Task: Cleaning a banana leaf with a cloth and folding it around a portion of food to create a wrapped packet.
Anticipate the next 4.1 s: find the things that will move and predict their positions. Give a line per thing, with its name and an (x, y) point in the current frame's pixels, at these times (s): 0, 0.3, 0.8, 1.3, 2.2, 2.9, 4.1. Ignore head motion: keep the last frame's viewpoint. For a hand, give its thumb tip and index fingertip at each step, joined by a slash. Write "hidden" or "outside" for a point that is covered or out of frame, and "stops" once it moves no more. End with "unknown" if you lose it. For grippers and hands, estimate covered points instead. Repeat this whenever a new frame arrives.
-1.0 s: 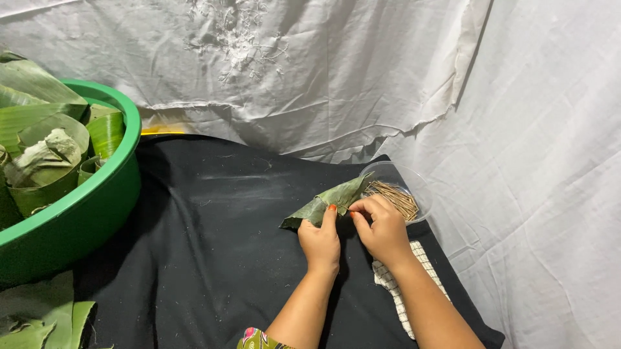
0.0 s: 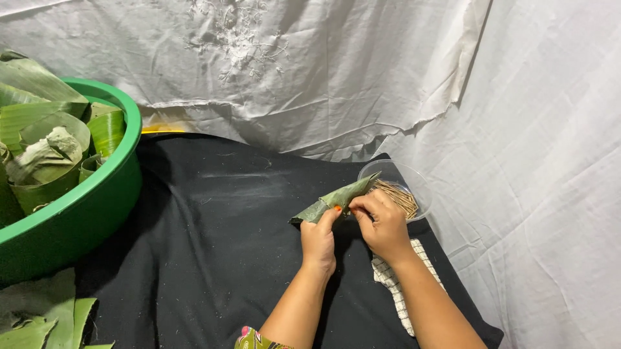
banana leaf cone: (336, 201) (336, 199) (338, 200) (338, 200) (346, 198) (358, 191) (354, 169)
wooden toothpick: (348, 209) (350, 207) (348, 209) (348, 210) (355, 210) (374, 203) (371, 192)
left hand: (338, 207)/(335, 205) (337, 207)/(334, 206) (338, 205)/(335, 203) (337, 203)/(334, 201) (353, 204)/(346, 198) (340, 202)/(339, 200) (356, 210)/(344, 185)
right hand: (354, 204)/(350, 207) (357, 203)/(353, 207) (354, 205)/(350, 207) (355, 204)/(351, 207) (374, 194)/(391, 171) (410, 182)/(405, 185) (356, 212)/(364, 181)

